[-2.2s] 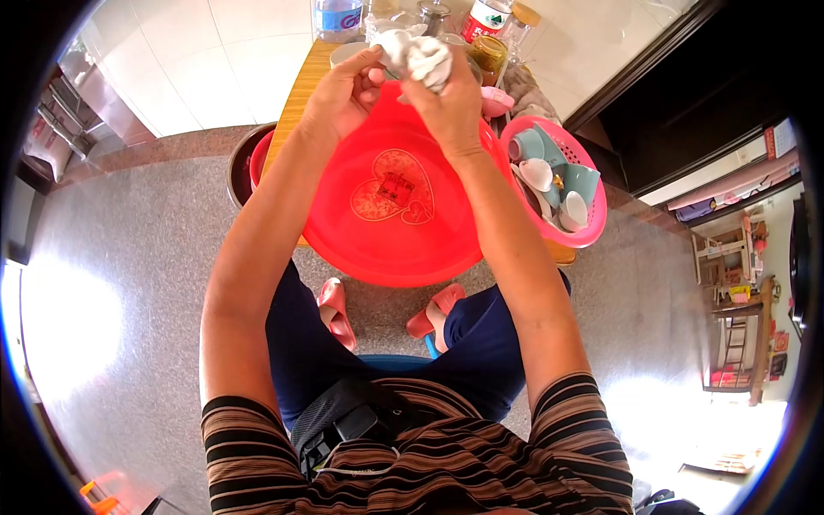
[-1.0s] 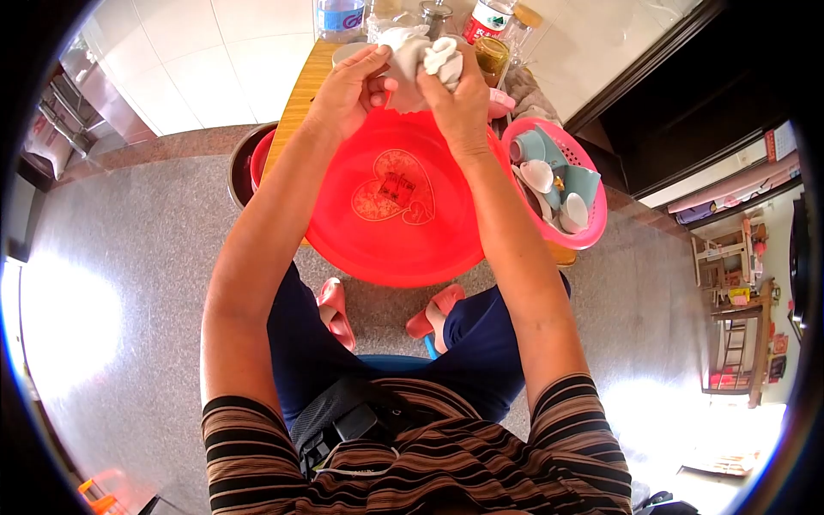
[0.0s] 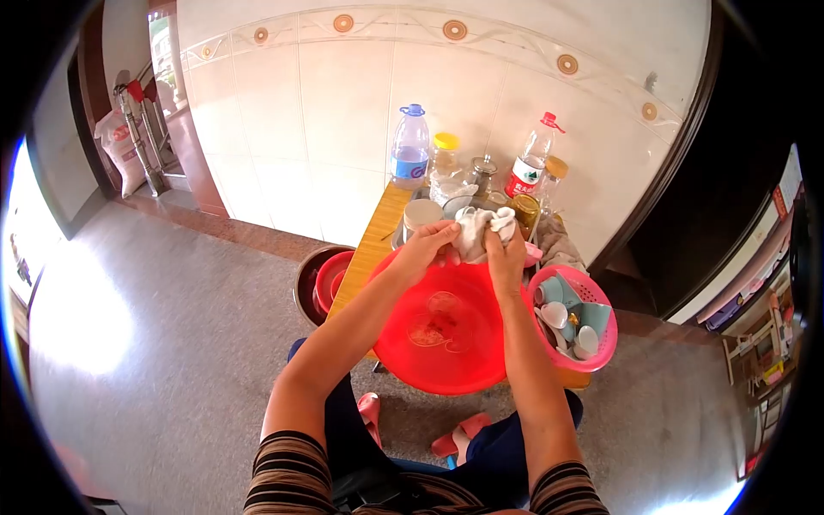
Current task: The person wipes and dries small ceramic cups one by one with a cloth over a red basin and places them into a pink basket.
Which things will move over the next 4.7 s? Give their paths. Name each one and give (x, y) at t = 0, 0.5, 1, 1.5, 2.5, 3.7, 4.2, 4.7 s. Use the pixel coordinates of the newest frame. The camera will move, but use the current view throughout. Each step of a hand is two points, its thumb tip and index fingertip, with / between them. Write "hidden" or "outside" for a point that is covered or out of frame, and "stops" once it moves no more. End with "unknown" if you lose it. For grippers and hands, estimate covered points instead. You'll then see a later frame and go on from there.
white cloth: (485, 229) (483, 232) (463, 239) (475, 235) (490, 232) (468, 241) stops
small white ceramic cup: (465, 233) (467, 234) (448, 233) (460, 234) (472, 234) (455, 236) stops
left hand: (458, 231)/(463, 241) (465, 236)/(476, 240) (440, 220)/(448, 221) (457, 228)/(466, 235) (465, 243)/(472, 229) (443, 214)/(458, 241) (446, 215)/(459, 247) (449, 219)/(459, 248)
right hand: (486, 230)/(492, 221) (480, 231)/(490, 217) (459, 245)/(470, 225) (472, 232)/(484, 219) (487, 224)/(493, 219) (459, 244)/(470, 230) (463, 243)/(472, 229) (464, 241)/(476, 225)

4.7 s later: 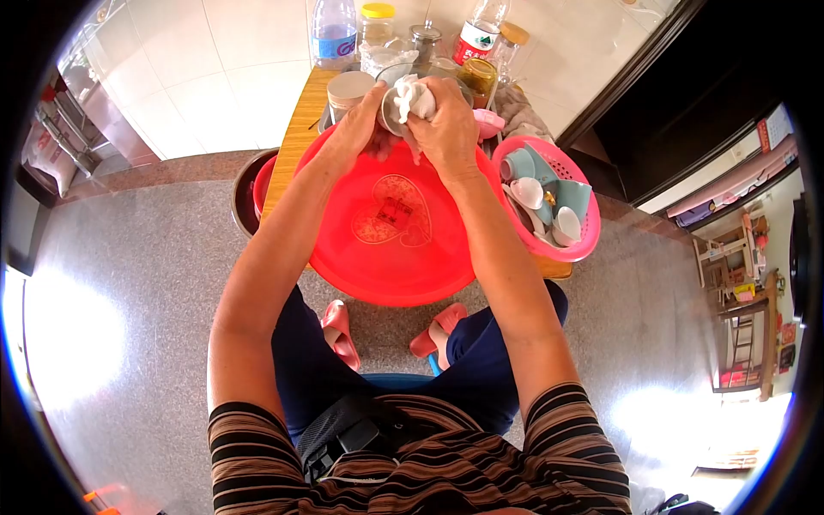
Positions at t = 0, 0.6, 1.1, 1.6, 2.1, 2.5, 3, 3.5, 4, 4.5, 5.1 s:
white cloth: (413, 102) (407, 106) (438, 94) (426, 98) (428, 97) (421, 101) (421, 99) (417, 102) (416, 105) (415, 105) (425, 99)
small white ceramic cup: (394, 109) (390, 108) (410, 103) (404, 106) (403, 109) (399, 105) (396, 101) (391, 98) (393, 98) (391, 97) (400, 101)
left hand: (380, 84)/(398, 118) (382, 84)/(399, 119) (402, 90)/(415, 88) (395, 89)/(413, 104) (396, 89)/(415, 122) (388, 80)/(404, 105) (381, 76)/(402, 106) (372, 72)/(391, 104) (380, 76)/(396, 106) (377, 77)/(393, 103) (387, 78)/(402, 108)
right hand: (403, 108)/(417, 87) (393, 111)/(405, 86) (429, 91)/(434, 76) (413, 98)/(425, 82) (416, 98)/(426, 81) (408, 108)/(419, 86) (412, 104)/(422, 85) (409, 104)/(417, 84) (405, 106)/(416, 86) (408, 105)/(414, 87) (412, 101)/(425, 84)

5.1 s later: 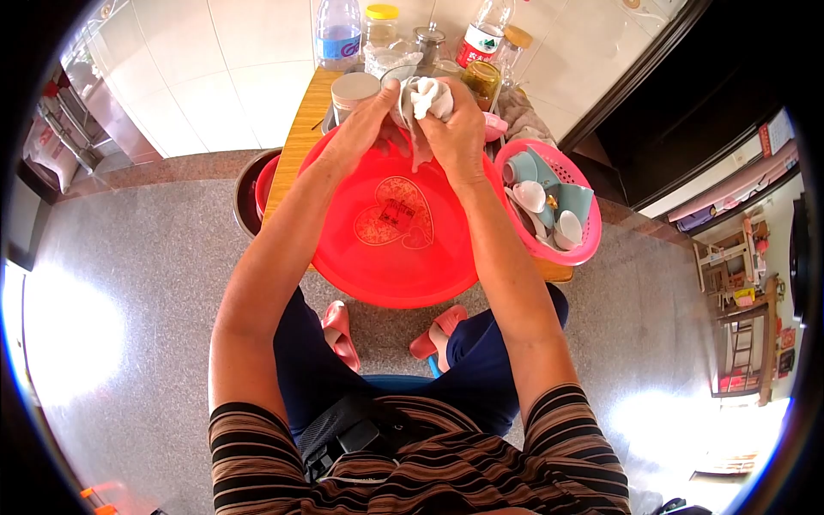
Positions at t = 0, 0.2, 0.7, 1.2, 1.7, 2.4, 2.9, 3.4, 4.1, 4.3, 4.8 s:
white cloth: (429, 102) (414, 113) (415, 112) (430, 120) (416, 105) (428, 104) (428, 104) (439, 101) (441, 104) (436, 107) (413, 121)
left hand: (391, 80)/(406, 109) (381, 78)/(399, 98) (389, 82)/(404, 90) (386, 82)/(401, 98) (399, 96)/(407, 109) (391, 92)/(398, 102) (400, 99)/(408, 110) (408, 99)/(412, 112) (424, 107)/(416, 85) (408, 94)/(409, 93) (384, 79)/(401, 107)
right hand: (417, 103)/(429, 86) (402, 114)/(408, 94) (401, 117)/(398, 104) (423, 103)/(419, 92) (408, 109)/(421, 84) (424, 98)/(439, 82) (416, 101)/(432, 87) (433, 87)/(431, 86) (441, 95)/(433, 88) (433, 100)/(423, 96) (399, 122)/(394, 115)

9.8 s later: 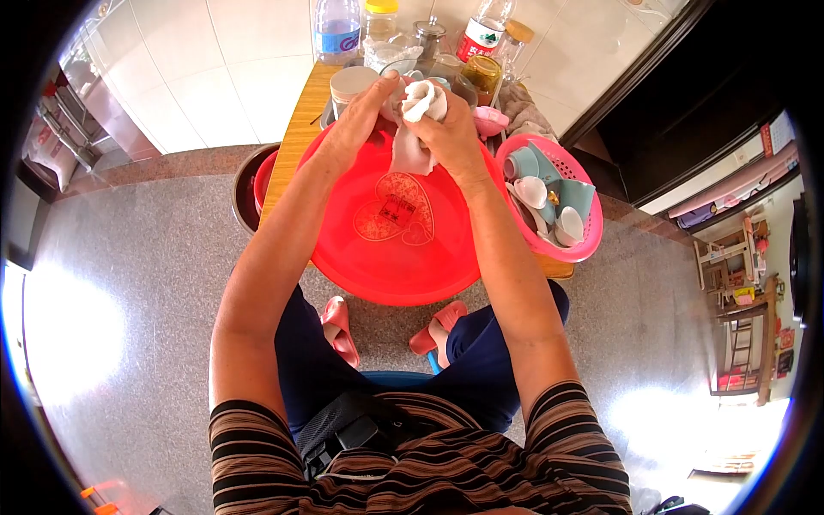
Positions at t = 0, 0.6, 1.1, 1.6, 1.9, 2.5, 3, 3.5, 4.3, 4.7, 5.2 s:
white cloth: (420, 111) (442, 102) (430, 101) (438, 97) (421, 101) (419, 100) (419, 100) (426, 100) (444, 100) (427, 104) (425, 105)
small white ceramic cup: (395, 104) (398, 99) (394, 92) (408, 98) (396, 98) (398, 98) (394, 93) (393, 88) (408, 98) (406, 100) (402, 102)
left hand: (391, 73)/(409, 94) (393, 73)/(404, 97) (376, 68)/(396, 87) (399, 82)/(409, 91) (390, 80)/(400, 88) (393, 84)/(404, 93) (383, 74)/(394, 84) (375, 70)/(386, 75) (410, 87)/(416, 92) (401, 80)/(408, 103) (391, 76)/(406, 117)
right hand: (402, 112)/(404, 96) (429, 93)/(437, 79) (417, 96)/(428, 81) (426, 98)/(442, 80) (405, 104)/(418, 83) (405, 104)/(420, 83) (409, 103)/(424, 80) (416, 93)/(425, 81) (435, 84)/(435, 78) (413, 99)/(414, 91) (409, 104)/(412, 90)

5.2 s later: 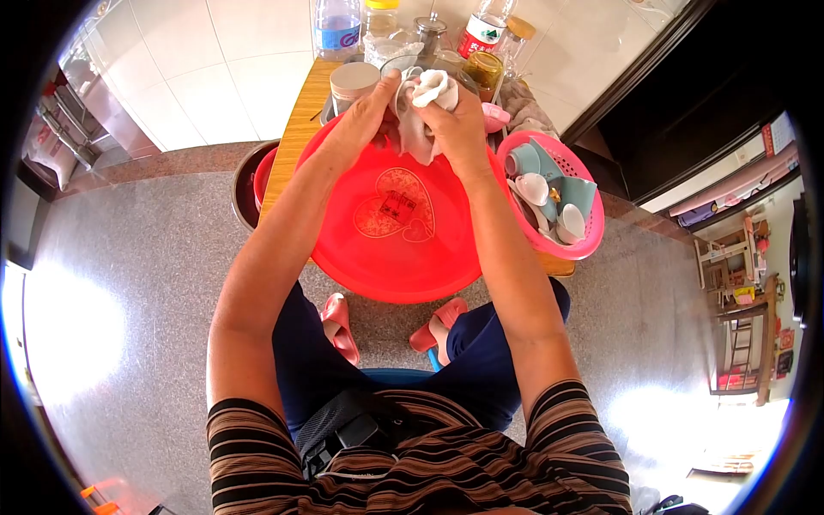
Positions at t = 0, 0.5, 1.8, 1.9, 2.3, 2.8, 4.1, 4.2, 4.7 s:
right hand: (410, 100)/(413, 86) (406, 105)/(408, 89) (408, 101)/(421, 85) (411, 100)/(426, 82) (411, 105)/(420, 87) (405, 110)/(421, 88) (403, 111)/(408, 95) stops

